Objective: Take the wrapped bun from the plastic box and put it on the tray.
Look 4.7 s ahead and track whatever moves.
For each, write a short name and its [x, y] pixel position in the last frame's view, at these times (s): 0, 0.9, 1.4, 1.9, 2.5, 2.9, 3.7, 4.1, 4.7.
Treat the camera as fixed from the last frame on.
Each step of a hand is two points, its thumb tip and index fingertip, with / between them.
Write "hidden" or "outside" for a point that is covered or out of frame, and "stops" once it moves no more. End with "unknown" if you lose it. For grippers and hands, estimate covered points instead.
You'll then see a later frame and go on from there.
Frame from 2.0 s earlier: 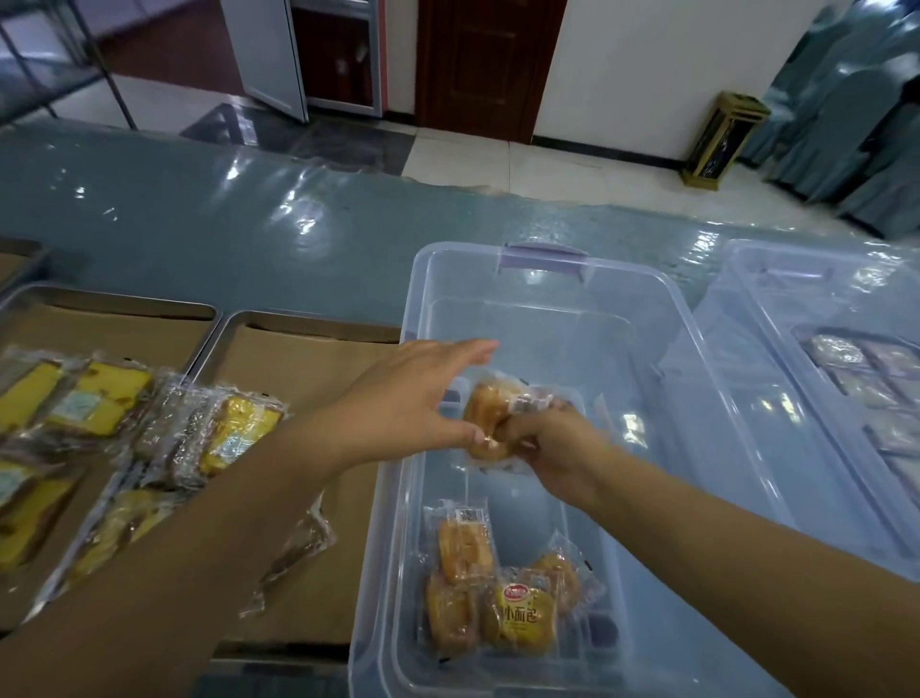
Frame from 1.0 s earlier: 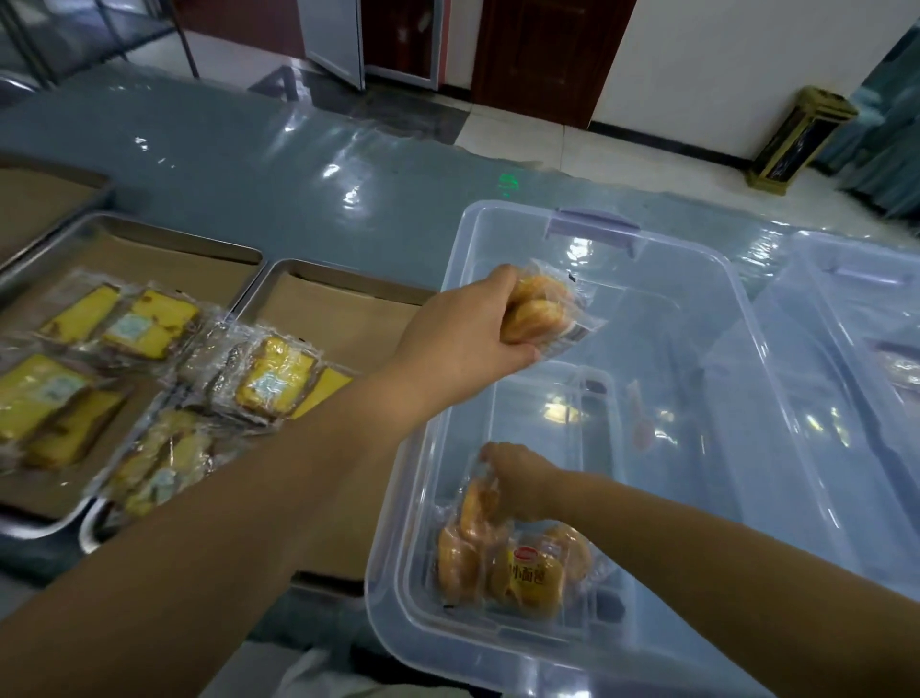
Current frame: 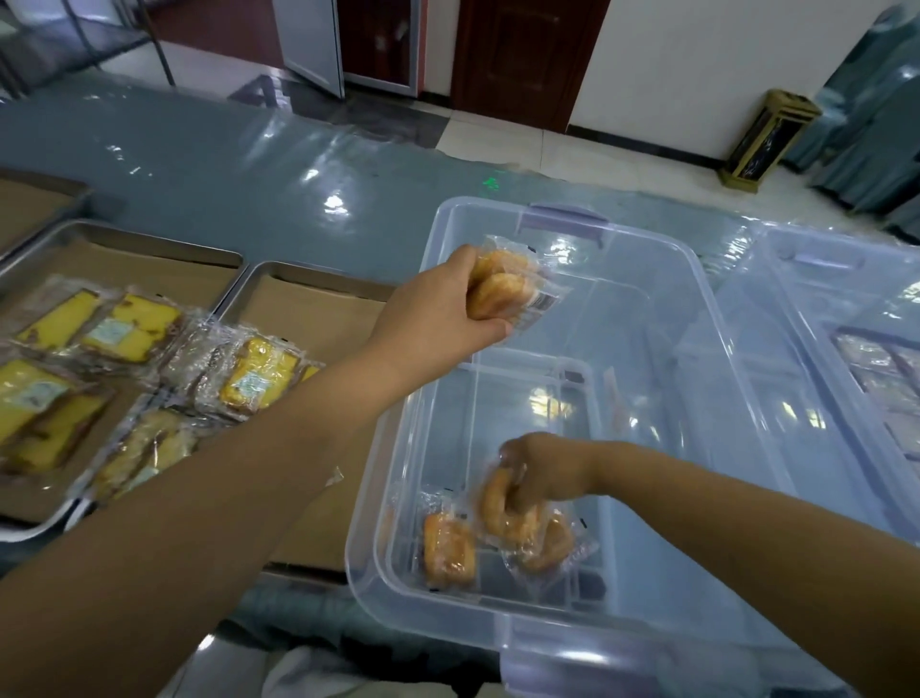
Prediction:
bunch of wrapped buns: [503, 285] outside outside outside outside outside hidden hidden hidden
bunch of wrapped buns: [506, 507] outside outside outside outside outside hidden hidden hidden
wrapped bun: [549, 543] [549, 543] [549, 543] [549, 543] [549, 543] [549, 543] [549, 543] [549, 543] [515, 524]
left hand: [517, 321]/[489, 278] outside outside outside outside outside [148, 274]/[165, 257] [431, 328]/[444, 313] [469, 327]/[475, 322]
right hand: [512, 510]/[501, 485] [4, 255]/outside outside outside outside outside [169, 273]/[191, 267] [517, 385]/[501, 374] [517, 509]/[513, 487]

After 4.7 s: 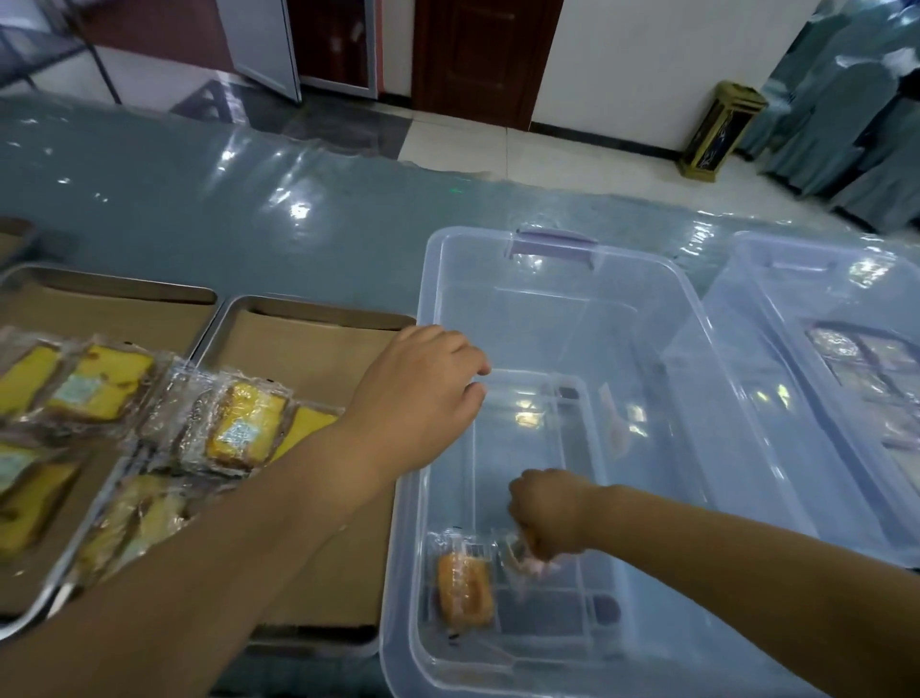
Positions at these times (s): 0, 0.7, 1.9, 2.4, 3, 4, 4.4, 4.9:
wrapped bun: [464, 589] [479, 593] outside outside outside outside outside outside
wrapped bun: [529, 556] [479, 556] outside outside outside outside outside outside
left hand: [480, 376]/[484, 368] [480, 370]/[478, 361] outside outside outside outside outside outside
right hand: [533, 545]/[526, 520] [487, 578]/[482, 541] outside outside outside outside outside outside

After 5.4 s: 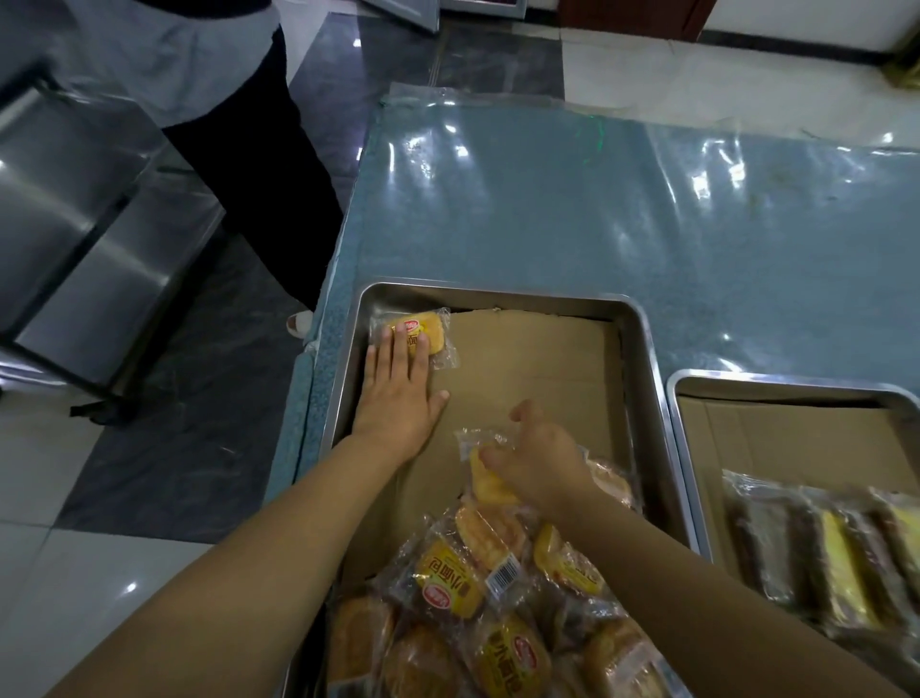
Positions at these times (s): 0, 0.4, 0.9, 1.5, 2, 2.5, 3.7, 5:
wrapped bun: [492, 472] [490, 381] [492, 341] stops
wrapped bun: [609, 482] [609, 482] [609, 482] [609, 482] [590, 481] [607, 454] [583, 336] [580, 344]
left hand: [442, 382]/[418, 328] [444, 376]/[423, 324] [447, 386]/[440, 338] [449, 389]/[439, 337] [548, 469]/[557, 458] [592, 441]/[611, 424] [503, 373]/[486, 319] [506, 515]/[486, 487]
right hand: [482, 446]/[508, 418] [521, 405]/[534, 380] [460, 398]/[468, 342] [504, 393]/[516, 319] [600, 481]/[593, 466] [599, 471]/[610, 450] [578, 369]/[579, 323] [550, 476]/[540, 466]

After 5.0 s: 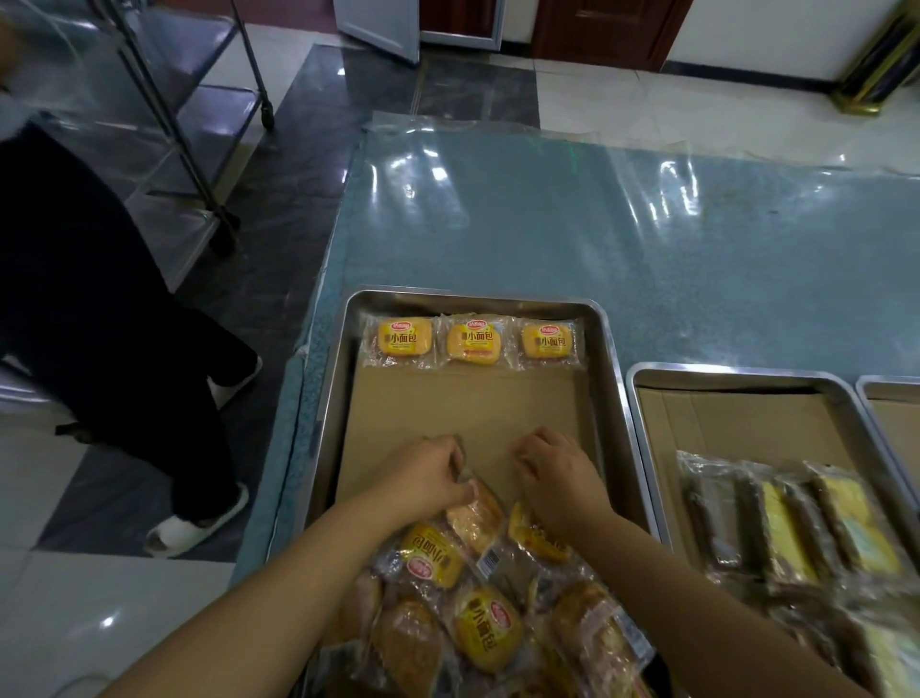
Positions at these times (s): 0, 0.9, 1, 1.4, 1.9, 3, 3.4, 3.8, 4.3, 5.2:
wrapped bun: [476, 518] [400, 417] [401, 415] [399, 399] stops
wrapped bun: [538, 535] [538, 535] [538, 535] [538, 535] [538, 535] [487, 398] [481, 394] stops
wrapped bun: [577, 508] [577, 508] [577, 508] [570, 507] [561, 507] [560, 423] [557, 391] stops
wrapped bun: [430, 556] [430, 556] [430, 556] [430, 556] [430, 556] [430, 556] [430, 556] [430, 556] [430, 556] [422, 491]
left hand: [482, 492]/[463, 470] [359, 445]/[395, 426] [381, 446]/[419, 414] [399, 432]/[421, 391] [497, 491]/[489, 485] [496, 428]/[504, 381] [514, 449]/[515, 391] [516, 453]/[518, 394] [450, 446]/[451, 408] [363, 423]/[363, 398]
right hand: [521, 457]/[512, 450] [492, 466]/[487, 462] [497, 463]/[489, 461] [542, 465]/[532, 461] [549, 528]/[548, 464] [541, 459]/[537, 416] [534, 429]/[544, 381] [529, 435]/[540, 384] [519, 468]/[503, 439] [444, 484]/[456, 492]

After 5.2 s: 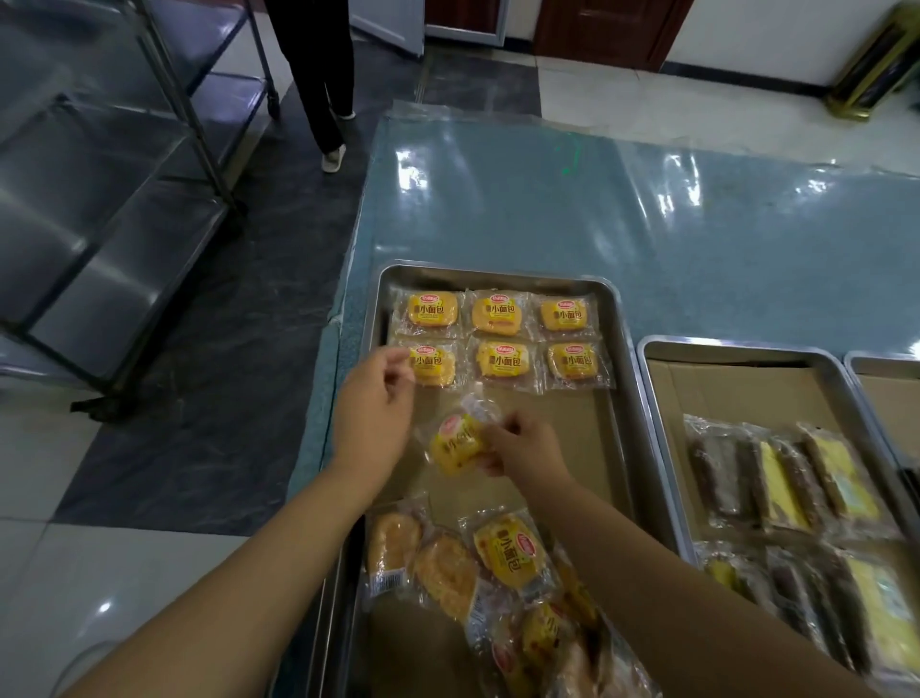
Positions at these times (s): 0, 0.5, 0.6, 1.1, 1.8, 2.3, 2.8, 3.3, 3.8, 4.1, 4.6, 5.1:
wrapped bun: [459, 439] [427, 421] stops
wrapped bun: [510, 551] [510, 551] [510, 551] [510, 551] [506, 582] [516, 464] [532, 467] [523, 443] [510, 430] [497, 418] stops
wrapped bun: [392, 544] [392, 544] [392, 544] [392, 544] [403, 517] [499, 558] [499, 558] [499, 558] [499, 558] [499, 558] [499, 558] [502, 577]
left hand: [413, 371]/[414, 350] [417, 463]/[435, 419] [417, 460]/[435, 418] [391, 461]/[416, 421] [416, 517]/[415, 472] [507, 487]/[487, 408] [538, 472]/[533, 454] [466, 457]/[469, 409] [457, 466]/[468, 417] [446, 469]/[463, 415] [481, 507]/[476, 482] [506, 548]/[498, 533]
right hand: [480, 432]/[492, 438] [459, 438]/[471, 428] [460, 436]/[467, 410] [462, 444]/[447, 412] [485, 548]/[493, 542] [530, 469]/[518, 476] [548, 476]/[558, 411] [554, 455]/[565, 446] [512, 447]/[506, 410] [495, 436]/[491, 399] [510, 505]/[503, 502] [523, 517]/[518, 519]

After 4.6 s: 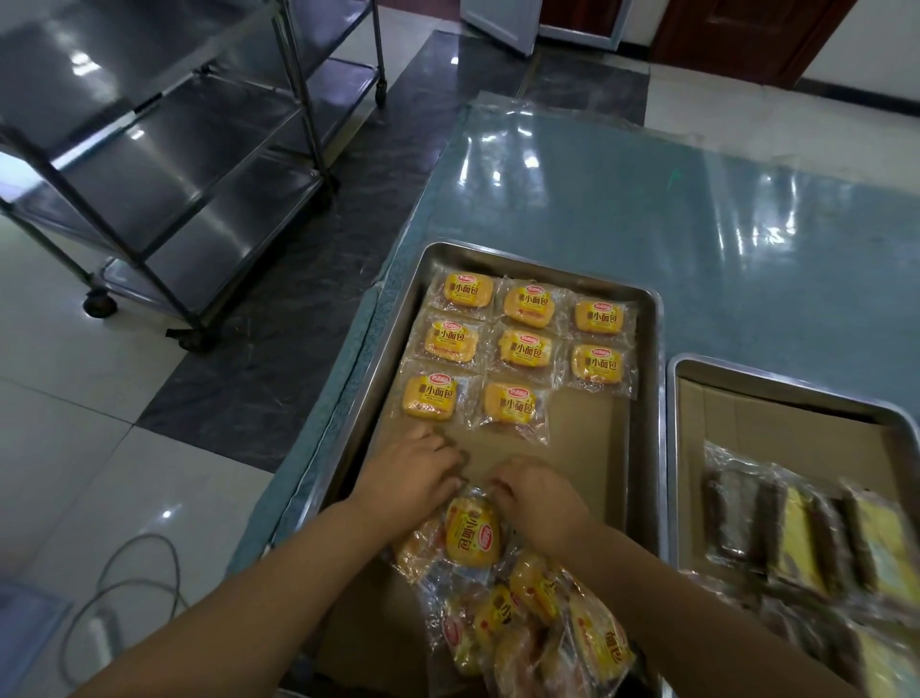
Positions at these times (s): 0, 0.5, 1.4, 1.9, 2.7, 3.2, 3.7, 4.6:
wrapped bun: [471, 531] [469, 549] [466, 540] [559, 433] [585, 432] stops
wrapped bun: [418, 547] [418, 547] [418, 547] [418, 547] [418, 547] [418, 547] [420, 543] [411, 465]
left hand: [462, 477]/[465, 454] [478, 522]/[472, 505] [474, 491]/[476, 497] [520, 408]/[536, 391] [546, 471]/[551, 415] [539, 472]/[552, 416] [424, 505]/[446, 475] [362, 508]/[391, 489]
right hand: [491, 482]/[487, 480] [501, 497]/[496, 498] [551, 492]/[539, 463] [575, 445]/[586, 417] [597, 465]/[582, 429] [595, 455]/[578, 410] [527, 497]/[518, 486] [525, 524]/[516, 512]

